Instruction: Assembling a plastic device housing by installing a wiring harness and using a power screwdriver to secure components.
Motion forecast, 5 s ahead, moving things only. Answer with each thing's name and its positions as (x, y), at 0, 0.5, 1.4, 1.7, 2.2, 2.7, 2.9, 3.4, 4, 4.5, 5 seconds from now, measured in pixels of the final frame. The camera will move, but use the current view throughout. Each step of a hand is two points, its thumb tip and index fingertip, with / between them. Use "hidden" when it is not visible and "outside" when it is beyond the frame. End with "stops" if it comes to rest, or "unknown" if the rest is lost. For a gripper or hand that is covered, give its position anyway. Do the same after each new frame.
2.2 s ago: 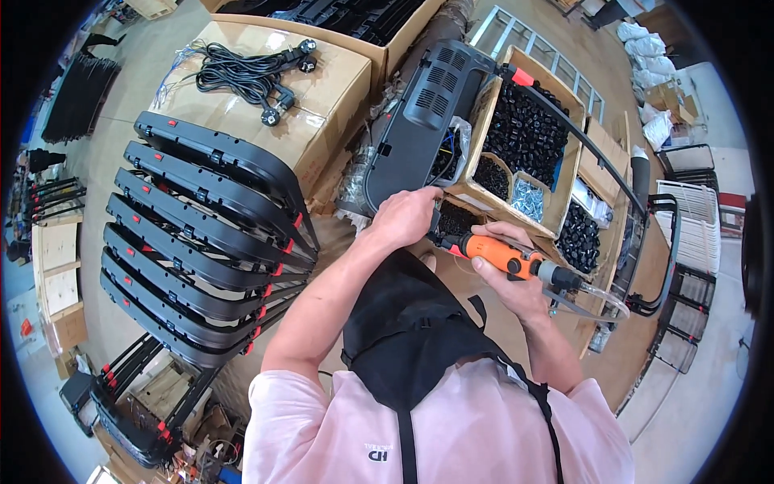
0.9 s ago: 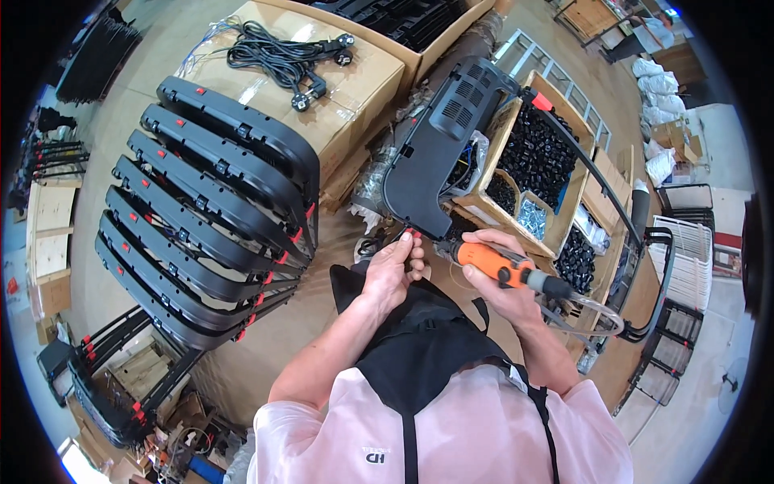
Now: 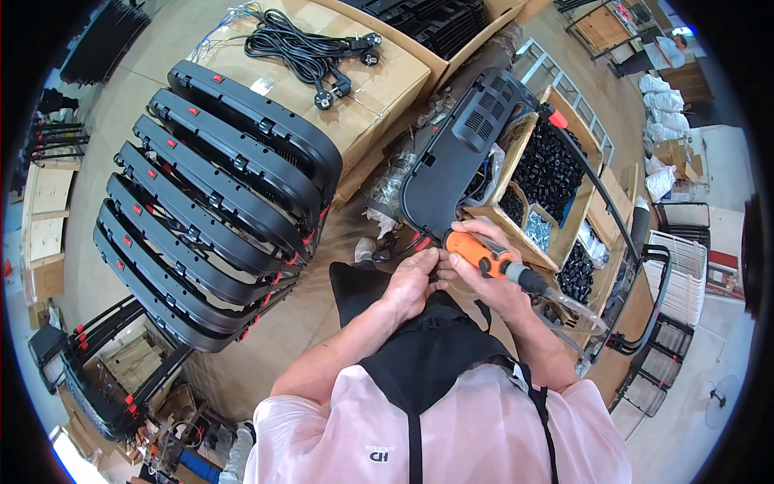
orange pneumatic screwdriver: (479, 255) (468, 253) (505, 234) (506, 221) (470, 179) (461, 181) (459, 178) (561, 171) (609, 140) (585, 105) (576, 100)
handful of small black screws: hidden hidden (422, 241) (425, 232) hidden hidden hidden (471, 179) (536, 143) (533, 157) (529, 142)
left hand: (430, 248)/(446, 255) (428, 248)/(441, 254) (416, 212)/(431, 218) (422, 206)/(438, 207) (434, 223)/(449, 224) (426, 227)/(440, 233) (414, 217)/(426, 227) (467, 152)/(477, 160) (533, 121)/(541, 128) (534, 139)/(541, 148) (537, 147)/(541, 156)
right hand: (456, 258)/(464, 229) (445, 256)/(449, 232) (478, 242)/(490, 205) (479, 229)/(492, 192) (443, 185)/(453, 155) (434, 189)/(438, 165) (437, 188)/(441, 159) (536, 176)/(550, 143) (593, 137)/(600, 119) (571, 102)/(575, 90) (562, 100)/(565, 91)

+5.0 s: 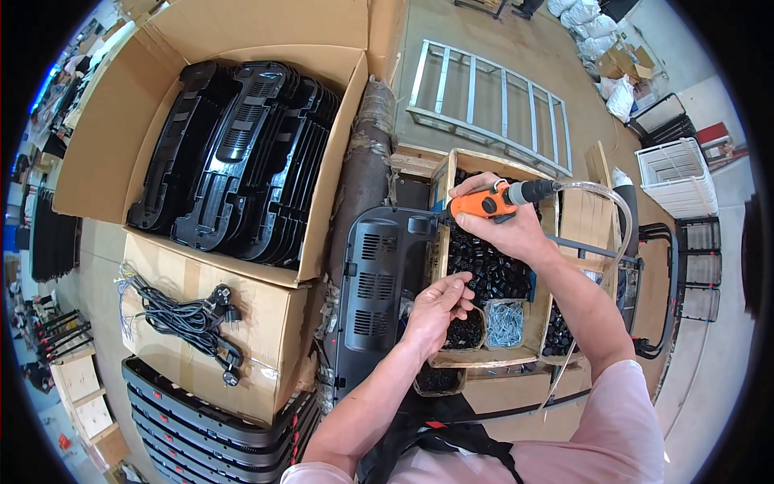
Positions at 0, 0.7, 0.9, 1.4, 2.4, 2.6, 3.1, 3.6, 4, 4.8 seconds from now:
orange pneumatic screwdriver: (483, 203) (495, 223) (497, 222) (454, 194) (421, 189) (423, 194) (420, 247) (371, 235) (361, 235) (504, 346)
handful of small black screws: (445, 281) (429, 257) (427, 251) (425, 249) (407, 287) (404, 295) (387, 267) (407, 302) (417, 353) hidden
left hand: (457, 280)/(468, 282) (410, 232)/(426, 235) (406, 226)/(420, 225) (405, 227)/(425, 222) (398, 275)/(414, 277) (387, 262)/(404, 266) (363, 245)/(376, 244) (390, 283)/(407, 275) (406, 337)/(420, 331) (412, 377)/(428, 373)
right hand: (461, 221)/(462, 196) (470, 241)/(469, 196) (469, 240)/(468, 193) (434, 210)/(433, 170) (409, 210)/(405, 184) (408, 215)/(404, 177) (406, 262)/(399, 211) (365, 249)/(360, 207) (359, 250)/(354, 221) (467, 339)/(480, 290)

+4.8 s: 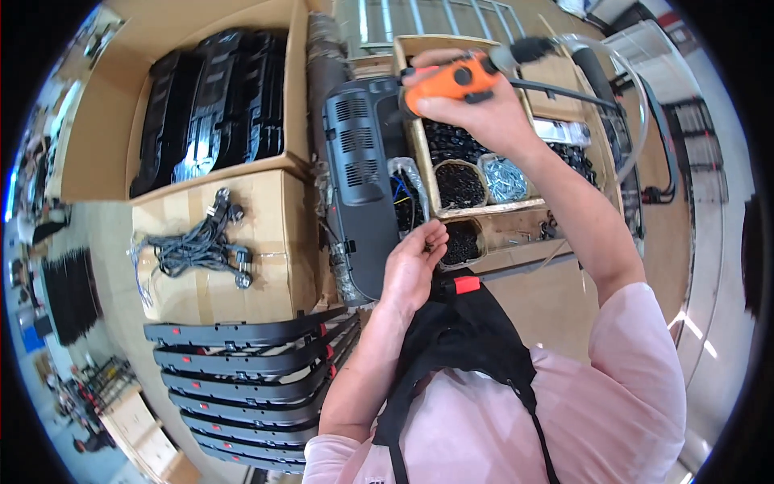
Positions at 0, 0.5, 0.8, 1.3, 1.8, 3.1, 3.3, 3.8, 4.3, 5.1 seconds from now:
orange pneumatic screwdriver: (450, 82) (598, 160) (562, 140) (500, 122) stops
left hand: (419, 227)/(435, 224) (480, 207)/(479, 211) (434, 143)/(424, 128) (442, 167)/(427, 161) (454, 159)/(458, 167) (406, 242)/(420, 243) (374, 266)/(392, 264) (369, 295)/(377, 285) (363, 255)/(373, 242) (355, 202)/(378, 193)
right hand: (425, 106)/(420, 69) (570, 162)/(573, 139) (537, 150)/(539, 133) (485, 141)/(485, 140) (496, 187)/(491, 186) (420, 255)/(413, 242) (386, 257)/(381, 243) (359, 249)/(353, 234) (361, 229)/(366, 226) (359, 177)/(349, 163)

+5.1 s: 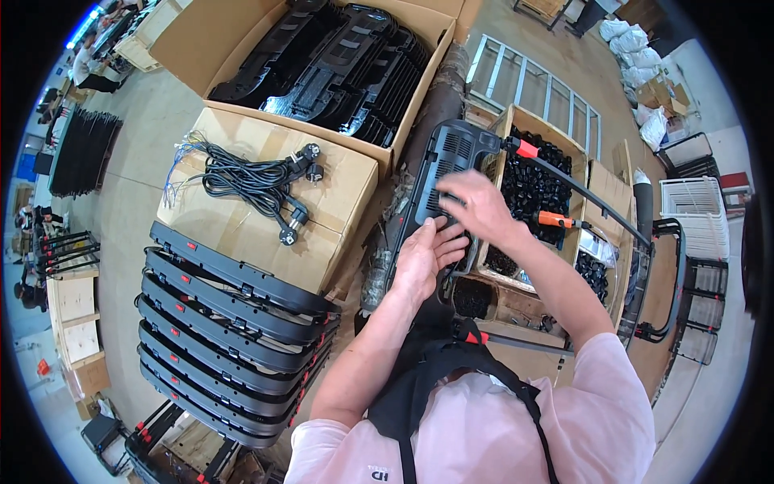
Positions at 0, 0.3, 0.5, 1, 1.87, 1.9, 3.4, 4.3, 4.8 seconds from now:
orange pneumatic screwdriver: (554, 220) (554, 220) (554, 220) (554, 220) (558, 222) (558, 220) (548, 212) (480, 127) (464, 113)
handful of small black screws: hidden hidden hidden hidden hidden hidden (470, 231) (468, 249) (460, 233)
left hand: (428, 222)/(448, 224) (436, 246)/(451, 246) (446, 247)/(457, 248) (500, 267)/(510, 257) (494, 243)/(492, 248) (498, 243)/(498, 250) (461, 204)/(474, 205) (461, 226)/(476, 231) (460, 224)/(467, 220)
right hand: (444, 204)/(441, 188) (432, 163)/(430, 149) (431, 163)/(432, 147) (544, 243)/(544, 235) (542, 220)/(548, 218) (543, 219)/(550, 218) (526, 218)/(535, 191) (463, 135)/(471, 112) (448, 129)/(453, 112)

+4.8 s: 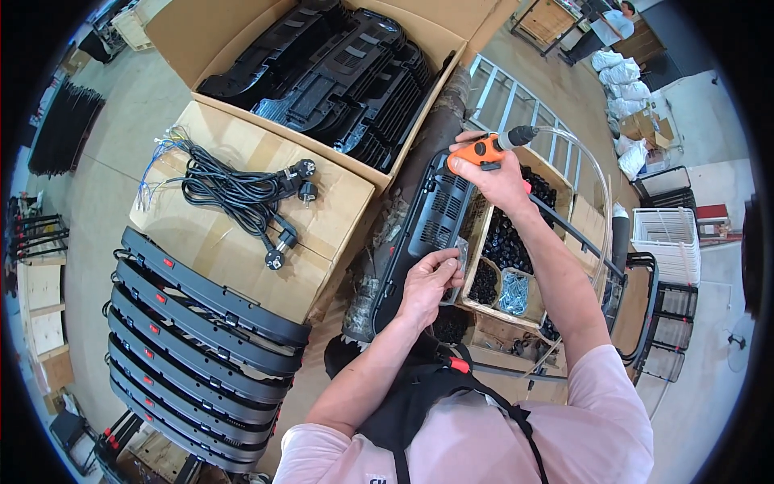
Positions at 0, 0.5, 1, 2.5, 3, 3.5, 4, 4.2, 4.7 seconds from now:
orange pneumatic screwdriver: (479, 151) (476, 151) (522, 202) (470, 174) (499, 276) (496, 299) (455, 289) (447, 289) (454, 299)
handful of small black screws: (452, 266) (445, 249) (438, 233) hidden (423, 286) (422, 301) (414, 313) (410, 318) (402, 329)
left hand: (453, 258)/(459, 253) (450, 249)/(452, 245) (423, 211)/(442, 215) (439, 268)/(450, 267) (408, 265)/(423, 263) (409, 280)/(423, 274) (420, 318)/(432, 313) (416, 323)/(425, 318) (390, 306)/(407, 305)
right hand: (456, 162)/(462, 144) (453, 164)/(458, 146) (501, 206)/(504, 175) (446, 185)/(450, 169) (479, 279)/(485, 241) (475, 303)/(482, 267) (435, 292)/(442, 259) (426, 292)/(428, 266) (431, 303)/(436, 270)

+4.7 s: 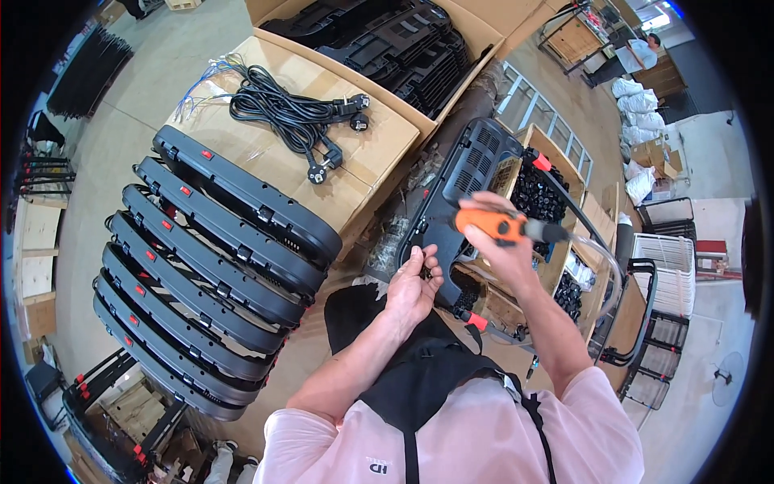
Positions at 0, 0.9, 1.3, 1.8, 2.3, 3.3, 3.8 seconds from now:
orange pneumatic screwdriver: (493, 224) (497, 250) (480, 245) (461, 236) (589, 379) (492, 311) (492, 311)
black plastic housing on tube frame with red clips: (460, 191) (460, 191) (460, 191) (460, 191) (460, 191) (447, 199) (417, 179)
left hand: (416, 249)/(433, 250) (419, 242)/(435, 242) (420, 238)/(431, 233) (440, 262)/(454, 259) (507, 238)/(507, 227) (510, 324)/(508, 319) (444, 326)/(447, 329)
right hand: (468, 231)/(474, 202) (475, 258)/(482, 226) (460, 251)/(469, 219) (438, 249)/(445, 215) (575, 384)/(581, 369) (579, 214)/(580, 204) (605, 191)/(604, 187)

